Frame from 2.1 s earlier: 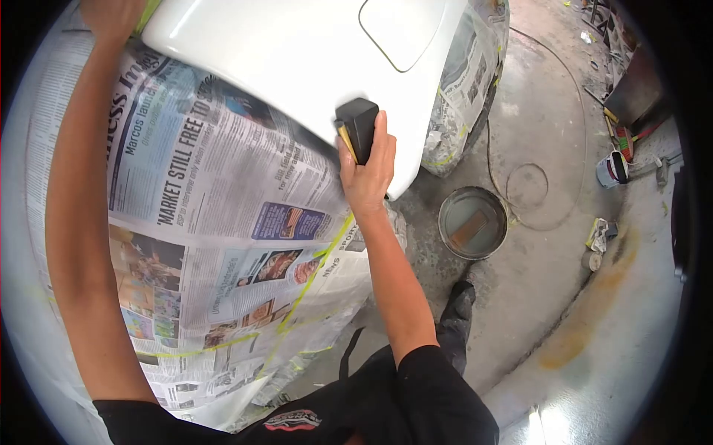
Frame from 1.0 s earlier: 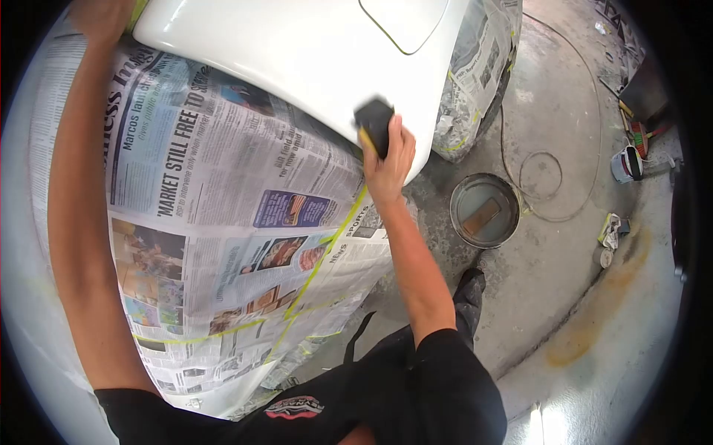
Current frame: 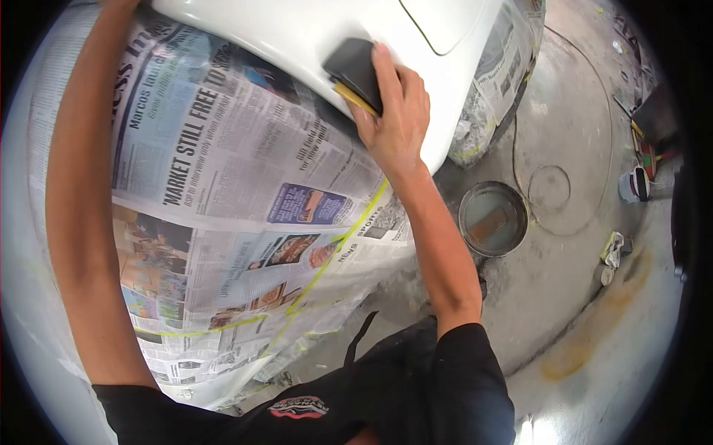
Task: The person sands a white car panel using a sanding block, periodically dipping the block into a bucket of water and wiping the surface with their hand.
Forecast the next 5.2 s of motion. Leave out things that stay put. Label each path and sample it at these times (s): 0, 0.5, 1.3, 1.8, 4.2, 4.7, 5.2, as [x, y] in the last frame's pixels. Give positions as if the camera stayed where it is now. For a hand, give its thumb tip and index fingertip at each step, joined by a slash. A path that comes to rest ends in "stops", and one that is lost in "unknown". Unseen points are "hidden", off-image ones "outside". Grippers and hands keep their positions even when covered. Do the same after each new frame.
black and yellow sanding block: [355, 76] [335, 70] [410, 99] [404, 139] [395, 30] [374, 78] [371, 17]
right hand: [355, 103]/[383, 53] [330, 95]/[348, 38] [393, 110]/[433, 88] [390, 147]/[424, 127] [369, 69]/[417, 33] [359, 69]/[401, 32] [355, 8]/outside

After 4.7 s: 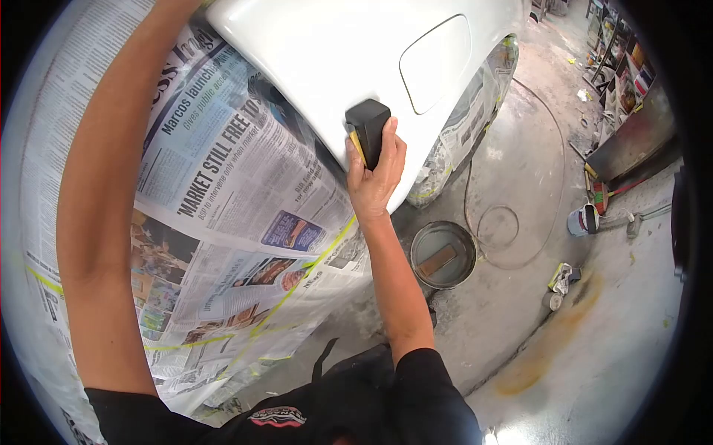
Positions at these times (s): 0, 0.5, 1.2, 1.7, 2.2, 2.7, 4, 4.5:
black and yellow sanding block: [368, 131] [379, 81] [383, 157] [417, 136] [395, 149] [364, 110] [393, 132] [382, 179]
right hand: [356, 121]/[398, 97] [367, 70]/[413, 41] [376, 152]/[414, 141] [403, 139]/[441, 133] [377, 155]/[416, 144] [353, 132]/[395, 109] [376, 142]/[415, 127] [372, 175]/[407, 162]

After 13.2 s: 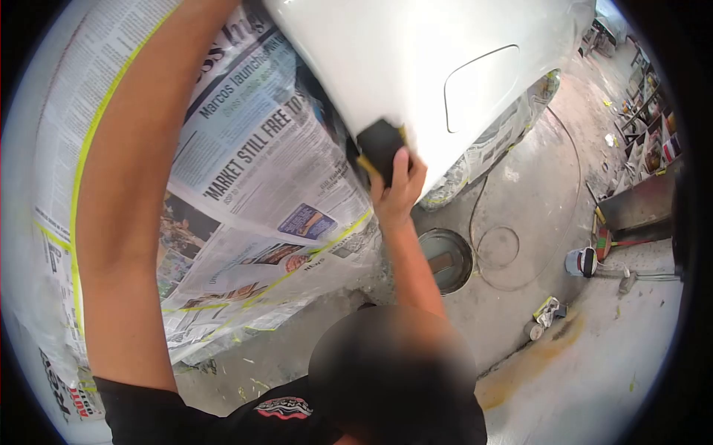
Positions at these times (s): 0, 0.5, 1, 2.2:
black and yellow sanding block: hidden hidden [424, 53] [411, 103]

